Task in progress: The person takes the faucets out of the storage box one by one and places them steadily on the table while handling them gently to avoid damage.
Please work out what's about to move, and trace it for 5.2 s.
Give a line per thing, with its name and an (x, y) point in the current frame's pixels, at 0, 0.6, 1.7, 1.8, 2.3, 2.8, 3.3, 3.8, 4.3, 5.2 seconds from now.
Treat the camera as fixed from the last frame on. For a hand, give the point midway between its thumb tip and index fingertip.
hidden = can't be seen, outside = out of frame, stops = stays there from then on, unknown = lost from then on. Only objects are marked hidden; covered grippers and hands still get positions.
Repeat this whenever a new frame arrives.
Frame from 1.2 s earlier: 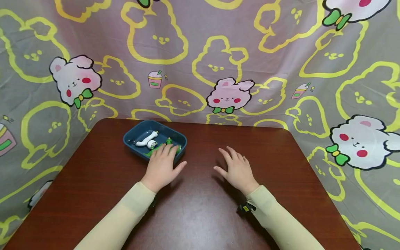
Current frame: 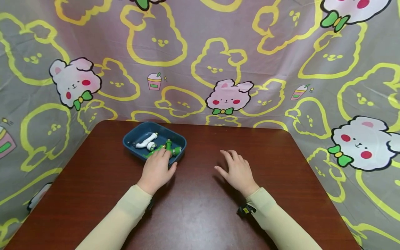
blue plastic storage box: (154, 143) (154, 143) (155, 144) (156, 144) (158, 145) (162, 147) (167, 149) (172, 149) (175, 150) (182, 152)
green plastic faucet: (171, 149) (171, 149) (172, 149) (173, 149) (175, 149) (179, 151) (184, 152) (188, 153) (191, 153) (199, 155)
left hand: (173, 160) (171, 162) (172, 165) (174, 164) (179, 164) (185, 165) (191, 168) (196, 169) (200, 169) (209, 171)

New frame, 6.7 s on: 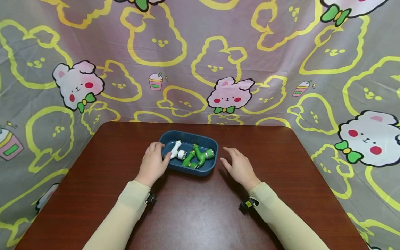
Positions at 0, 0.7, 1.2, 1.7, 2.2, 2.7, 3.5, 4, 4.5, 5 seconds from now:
blue plastic storage box: (186, 153) (186, 153) (187, 153) (190, 153) (193, 153) (197, 154) (201, 154) (204, 154) stops
green plastic faucet: (202, 155) (202, 154) (202, 154) (205, 155) (208, 155) (211, 155) (215, 154) (217, 153) stops
left hand: (167, 150) (159, 147) (159, 145) (163, 146) (166, 148) (169, 150) (173, 152) stops
right hand: (222, 154) (218, 155) (217, 154) (221, 153) (224, 152) (227, 152) (232, 150) (234, 149) stops

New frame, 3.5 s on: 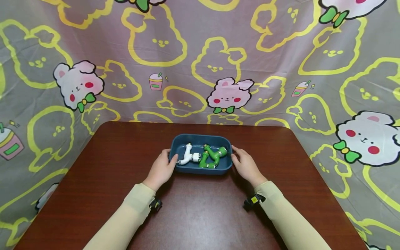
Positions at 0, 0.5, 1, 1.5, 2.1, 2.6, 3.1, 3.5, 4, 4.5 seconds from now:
blue plastic storage box: (201, 154) (203, 154) (206, 154) (206, 154) (206, 154) (206, 155) (206, 156) (207, 158) stops

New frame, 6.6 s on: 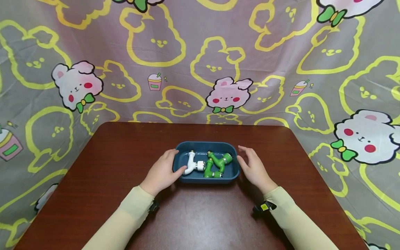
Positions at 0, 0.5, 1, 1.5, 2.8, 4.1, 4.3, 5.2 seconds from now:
right hand: (238, 152) (237, 151) (236, 151) (232, 151) (222, 160) stops

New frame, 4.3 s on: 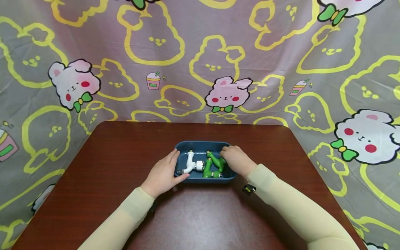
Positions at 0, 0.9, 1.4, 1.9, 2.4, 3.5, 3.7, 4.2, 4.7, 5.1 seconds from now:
green plastic faucet: (219, 161) (219, 161) (217, 160) (217, 159) (217, 158) (224, 141) (229, 137) (237, 133) (240, 139) (240, 143)
right hand: (223, 157) (223, 158) (221, 156) (219, 160) (218, 158) (228, 143) (232, 138) (241, 135) (243, 141) (241, 146)

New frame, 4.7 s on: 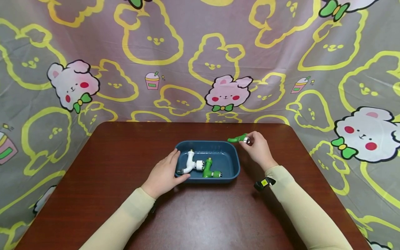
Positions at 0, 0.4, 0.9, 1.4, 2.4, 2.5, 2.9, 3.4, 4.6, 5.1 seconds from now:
green plastic faucet: (241, 139) (241, 143) (241, 144) (241, 145) stops

